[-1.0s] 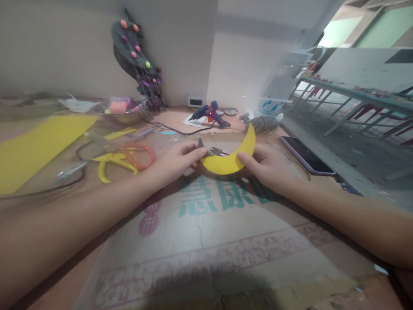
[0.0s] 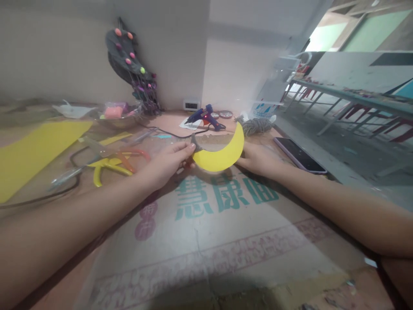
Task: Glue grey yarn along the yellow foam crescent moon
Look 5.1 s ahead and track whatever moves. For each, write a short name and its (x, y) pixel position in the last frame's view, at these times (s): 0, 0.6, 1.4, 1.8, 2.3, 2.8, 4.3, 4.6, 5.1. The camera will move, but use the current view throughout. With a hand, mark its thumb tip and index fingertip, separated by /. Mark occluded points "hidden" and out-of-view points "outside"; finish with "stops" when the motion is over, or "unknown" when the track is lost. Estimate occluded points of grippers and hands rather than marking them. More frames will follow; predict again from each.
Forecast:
yellow foam crescent with grey yarn: (221, 160) (227, 177) (230, 186) (231, 184) (231, 186) (231, 185) (230, 180) (231, 180) (232, 176)
small thread snips: (234, 137) (265, 109) (222, 163) (221, 165) (222, 165) (222, 165) hidden (223, 154) (224, 155)
left hand: (200, 147)/(196, 155) (205, 156)/(198, 168) (208, 160)/(201, 171) (208, 161)/(199, 172) (209, 162)/(200, 173) (208, 160)/(199, 172) (208, 156)/(202, 169) stops
right hand: (229, 158)/(227, 156) (260, 119)/(258, 123) (224, 167)/(218, 161) stops

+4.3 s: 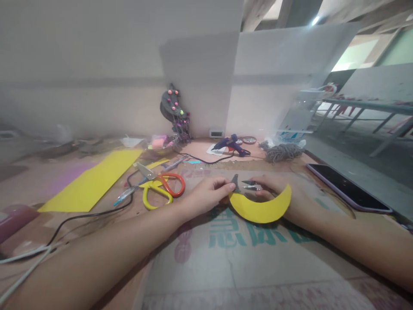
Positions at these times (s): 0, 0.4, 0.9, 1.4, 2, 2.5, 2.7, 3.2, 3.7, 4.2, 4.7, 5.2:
small thread snips: hidden (253, 185) (255, 186) (253, 187) (251, 192) stops

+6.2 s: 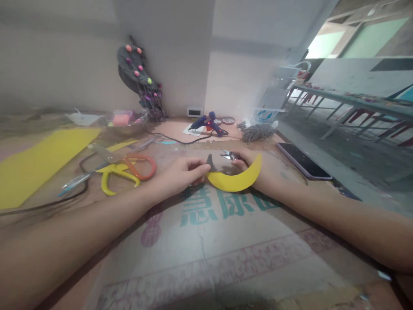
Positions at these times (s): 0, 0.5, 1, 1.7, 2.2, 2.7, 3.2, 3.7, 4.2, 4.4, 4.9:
yellow foam crescent with grey yarn: (235, 183) (238, 184) (228, 192) (224, 196) (224, 198) (222, 194) (222, 195) (215, 184) stops
small thread snips: (228, 158) (227, 160) (234, 165) (237, 135) (157, 159) stops
blue hot glue gun: (208, 123) (208, 123) (208, 123) (208, 123) (208, 123) (210, 118) (212, 113) (246, 150) (243, 159) stops
left hand: (212, 167)/(204, 178) (213, 165)/(212, 168) (210, 169)/(210, 158) (213, 166)/(208, 173) (213, 167)/(208, 175) (210, 163)/(205, 175) (210, 164)/(205, 174) (202, 157)/(198, 167) stops
right hand: (231, 159)/(224, 155) (230, 165)/(226, 159) (229, 168)/(226, 164) (241, 145)/(233, 142) (187, 145)/(182, 139) unknown

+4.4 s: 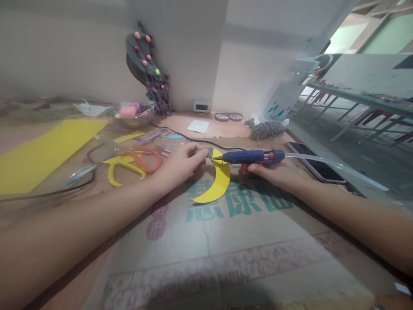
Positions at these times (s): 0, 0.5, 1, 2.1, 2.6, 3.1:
right hand: (243, 166)/(246, 173) (243, 163)/(245, 170) (241, 168)/(243, 172) (243, 163)/(240, 163) (240, 163)/(241, 163) unknown

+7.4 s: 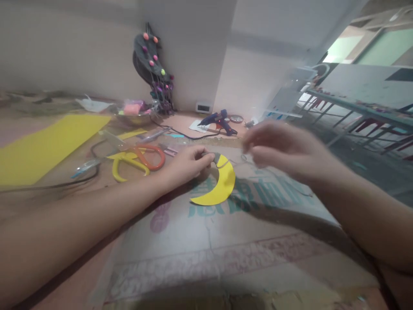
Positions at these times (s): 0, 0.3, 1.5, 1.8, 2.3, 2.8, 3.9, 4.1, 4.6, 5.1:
yellow foam crescent with grey yarn: (225, 183) (225, 183) (223, 190) (225, 195) (225, 197) (226, 200) (234, 179) (237, 180) (234, 182) (232, 181)
left hand: (217, 156)/(211, 166) (215, 156)/(210, 165) (216, 160)/(211, 168) (217, 165)/(213, 173) (219, 166)/(213, 173) (221, 168)/(215, 175) (217, 153)/(216, 155) (218, 154)/(214, 161) (216, 153)/(214, 160) (218, 157)/(214, 163)
right hand: (240, 157)/(232, 146) (226, 163)/(219, 148) (228, 158)/(229, 160) (229, 157)/(229, 159) (228, 157)/(229, 158) (228, 156)/(229, 158) (230, 155)/(234, 165) (230, 154)/(235, 165) (228, 157)/(232, 167) (233, 153)/(237, 166)

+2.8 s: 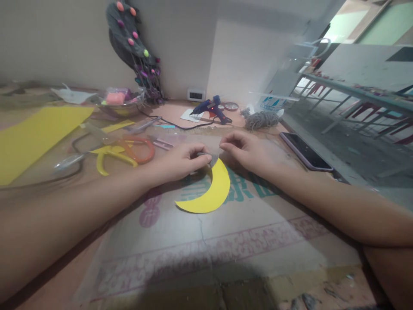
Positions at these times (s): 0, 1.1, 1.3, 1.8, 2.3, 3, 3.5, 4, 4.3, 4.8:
yellow foam crescent with grey yarn: (219, 189) (227, 168) (229, 169) (226, 171) (225, 170) (221, 183) (219, 180) (213, 181) (213, 182) (208, 185)
small thread snips: (162, 144) (162, 144) (162, 144) (162, 144) (162, 144) (155, 139) (189, 112) (232, 161) (235, 161) (241, 134)
left hand: (212, 158)/(207, 165) (208, 142)/(207, 144) (209, 143)/(206, 150) (207, 142)/(205, 150) (209, 145)/(206, 152) (209, 153)/(213, 153) (212, 153)/(214, 155) (213, 152)/(210, 156) (214, 151)/(210, 157) (214, 152)/(210, 159)
right hand: (220, 144)/(222, 146) (222, 143)/(227, 154) (222, 142)/(228, 154) (220, 146)/(225, 156) (225, 141)/(230, 154) (161, 148)/(168, 146) (203, 109)/(190, 109) (220, 160)/(221, 163) (221, 161)/(222, 165) (244, 140)/(232, 132)

